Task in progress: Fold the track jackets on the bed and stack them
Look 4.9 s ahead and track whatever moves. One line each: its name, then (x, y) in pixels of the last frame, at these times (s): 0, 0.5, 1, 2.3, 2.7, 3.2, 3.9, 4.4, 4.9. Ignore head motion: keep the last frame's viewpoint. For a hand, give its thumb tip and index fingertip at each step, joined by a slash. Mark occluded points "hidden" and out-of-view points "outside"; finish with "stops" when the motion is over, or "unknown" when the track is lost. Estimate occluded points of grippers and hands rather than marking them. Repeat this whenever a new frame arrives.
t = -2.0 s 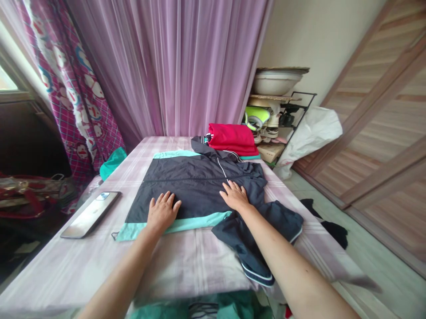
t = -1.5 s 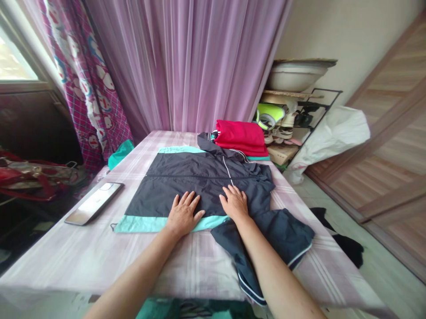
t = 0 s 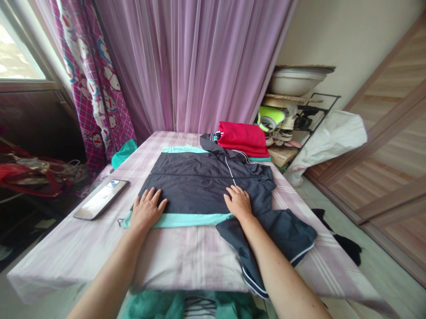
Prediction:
right hand: (226, 194)/(225, 188) (246, 190)/(252, 186) (246, 186)/(250, 181) (245, 194)/(239, 188) (243, 193)/(241, 187) (241, 193)/(239, 188) (241, 193)/(239, 188) (241, 193)/(239, 188) (239, 184)/(236, 180)

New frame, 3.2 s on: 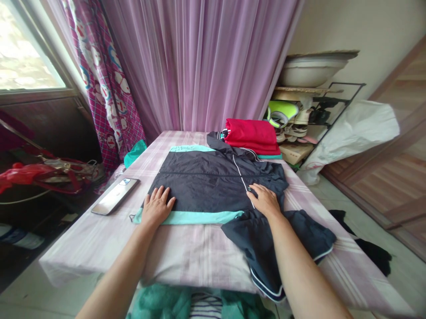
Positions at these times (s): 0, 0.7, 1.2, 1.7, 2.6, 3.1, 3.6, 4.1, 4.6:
left hand: (173, 198)/(169, 188) (172, 198)/(169, 189) (172, 198)/(169, 189) (185, 182)/(184, 181) (197, 182)/(195, 174) stops
right hand: (249, 192)/(248, 187) (249, 192)/(248, 187) (250, 192)/(248, 187) (247, 183)/(244, 179) (227, 161)/(228, 158) (246, 172)/(251, 168) (249, 173)/(255, 170) stops

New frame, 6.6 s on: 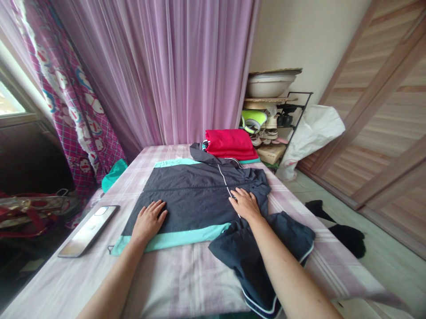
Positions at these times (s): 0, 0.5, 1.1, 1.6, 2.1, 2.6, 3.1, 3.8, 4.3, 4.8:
left hand: (166, 211)/(166, 203) (166, 211)/(166, 203) (165, 211)/(166, 203) (166, 211)/(167, 203) (166, 211)/(167, 203) (166, 211)/(167, 204) (166, 211)/(167, 204) (166, 212)/(167, 204) (165, 211)/(165, 203) (158, 206)/(151, 199)

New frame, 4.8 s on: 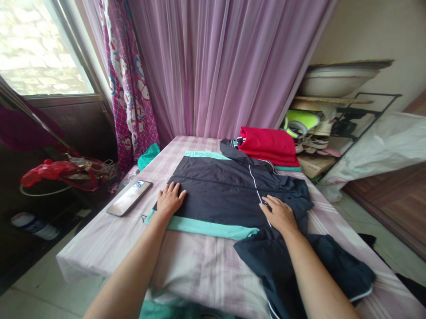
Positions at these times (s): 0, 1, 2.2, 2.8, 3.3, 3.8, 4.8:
left hand: (185, 191)/(179, 184) (180, 192)/(180, 188) (180, 195)/(183, 194) stops
right hand: (262, 204)/(261, 199) (263, 203)/(260, 199) (290, 206)/(285, 205) (291, 206)/(285, 205) (306, 209)/(301, 209) (315, 209)/(312, 217) (268, 187)/(268, 194)

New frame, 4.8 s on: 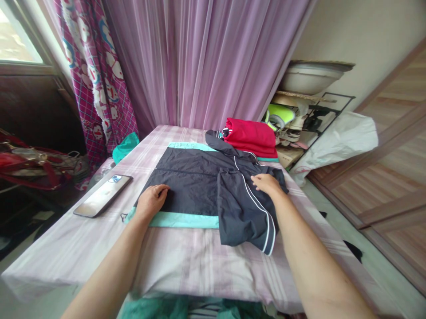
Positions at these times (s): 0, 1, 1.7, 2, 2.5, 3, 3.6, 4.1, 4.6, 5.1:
dark navy track jacket with turquoise panels: (213, 183) (219, 185) (217, 188) (221, 189) (222, 188) (220, 187) (218, 190) stops
left hand: (166, 189)/(169, 189) (168, 190)/(170, 189) (223, 228)/(218, 222) (228, 210)/(221, 215) (238, 229)/(231, 224) (237, 235)/(234, 221) (227, 228)/(224, 234) (221, 216)/(222, 202) stops
right hand: (251, 177)/(251, 184) (259, 156)/(258, 156) (268, 222)/(266, 226) (280, 209)/(273, 212) (280, 206)/(274, 212) (286, 196)/(276, 199) (274, 209)/(270, 201) (237, 207)/(237, 196) (228, 192)/(228, 184) (220, 178)/(217, 173)

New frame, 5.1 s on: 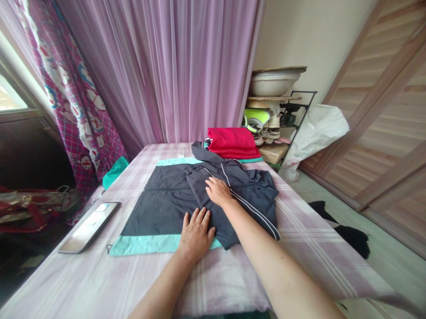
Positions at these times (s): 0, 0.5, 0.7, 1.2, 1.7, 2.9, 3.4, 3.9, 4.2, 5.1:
left hand: (213, 228)/(212, 212) (211, 199)/(211, 201) (216, 193)/(217, 188) (204, 178)/(200, 173) (214, 184)/(211, 177) (203, 202)/(202, 191) (184, 186)/(180, 179) (182, 174)/(177, 170) (180, 180)/(176, 175) (184, 197)/(182, 188)
right hand: (207, 188)/(205, 183) (212, 175)/(209, 180) (221, 169)/(216, 172) (220, 167)/(217, 171) (227, 167)/(225, 168) (235, 167)/(235, 168) (234, 167)/(233, 168) stops

